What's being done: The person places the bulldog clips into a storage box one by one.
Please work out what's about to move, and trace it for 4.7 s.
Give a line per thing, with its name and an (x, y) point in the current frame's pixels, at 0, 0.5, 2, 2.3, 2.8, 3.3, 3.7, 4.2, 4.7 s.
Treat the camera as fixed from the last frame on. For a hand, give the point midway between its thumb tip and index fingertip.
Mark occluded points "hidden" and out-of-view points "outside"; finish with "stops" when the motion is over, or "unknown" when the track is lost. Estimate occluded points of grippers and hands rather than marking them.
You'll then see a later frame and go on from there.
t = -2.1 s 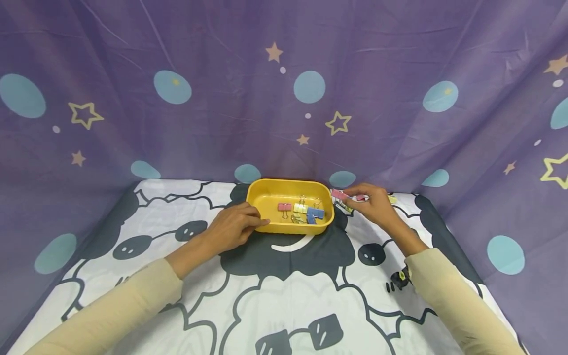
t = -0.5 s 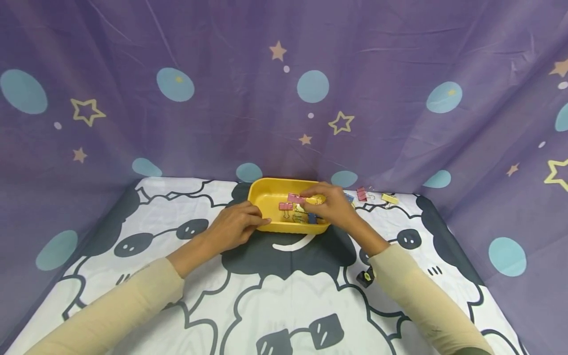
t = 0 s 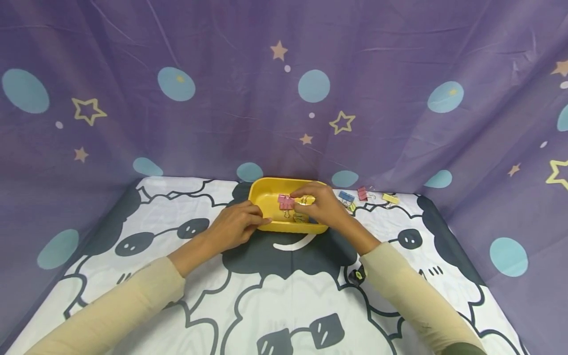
pink bulldog clip: (287, 200) (282, 201) (289, 216) stops
right hand: (286, 201) (282, 203) (303, 201) (316, 197) (336, 196) (348, 198) (348, 203) (346, 205) (345, 213)

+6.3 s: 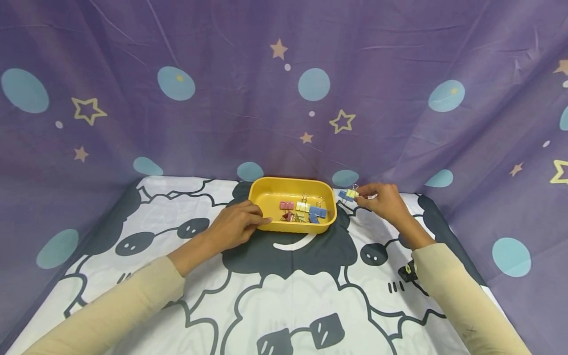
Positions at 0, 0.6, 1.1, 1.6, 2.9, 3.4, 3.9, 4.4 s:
small yellow bulldog clip: (352, 194) (341, 182) (323, 178) (305, 181) (302, 204) stops
right hand: (350, 196) (339, 185) (321, 180) (302, 183) (291, 192) (306, 187) (324, 183) (341, 185)

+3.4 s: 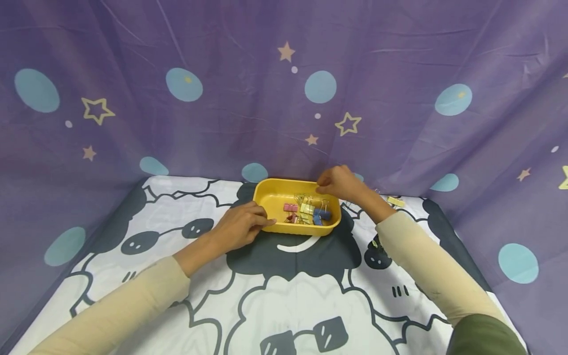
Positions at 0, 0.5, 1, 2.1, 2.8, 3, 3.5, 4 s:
right hand: (311, 188) (329, 185) (345, 187) (353, 202) (348, 204) (350, 198) (350, 195) (346, 195)

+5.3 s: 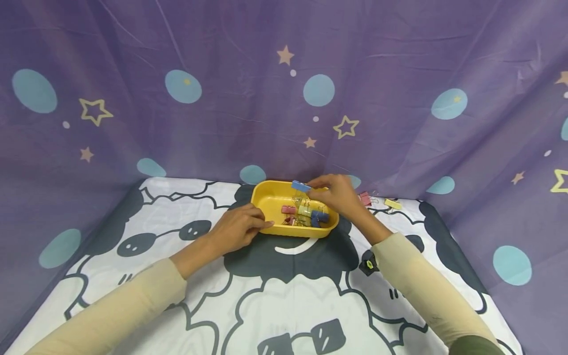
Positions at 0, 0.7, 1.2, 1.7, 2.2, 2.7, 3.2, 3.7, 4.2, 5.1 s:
blue bulldog clip: (302, 186) (288, 178) (281, 178) (280, 180) (281, 182) (281, 184) (275, 206) stops
right hand: (302, 190) (288, 181) (281, 181) (281, 183) (281, 184) (281, 186) (282, 188) (293, 191) (309, 188) (339, 188)

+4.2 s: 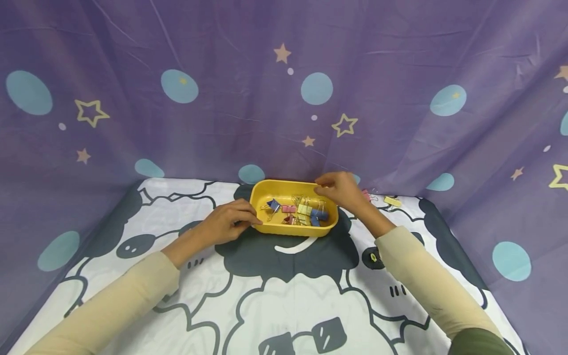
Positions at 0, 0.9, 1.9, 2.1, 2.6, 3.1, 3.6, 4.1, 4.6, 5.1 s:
pink bulldog clip: (366, 195) (366, 195) (366, 195) (364, 196) (364, 195) (364, 196) (363, 195) (356, 193) (352, 190) (340, 192)
right hand: (308, 187) (338, 186) (360, 200) (362, 203) (361, 204) (362, 203) (361, 198) (356, 197) (352, 195) (340, 197)

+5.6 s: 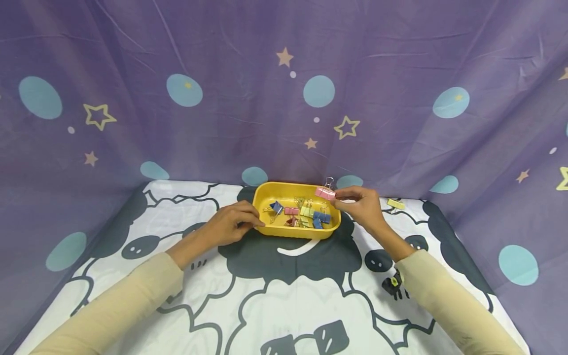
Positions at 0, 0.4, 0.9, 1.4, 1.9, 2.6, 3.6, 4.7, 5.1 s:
pink bulldog clip: (326, 193) (316, 199) (310, 205) (309, 222) stops
right hand: (328, 199) (318, 204) (312, 209) (317, 208) (338, 201) (371, 192) (397, 197) (395, 205) (396, 206)

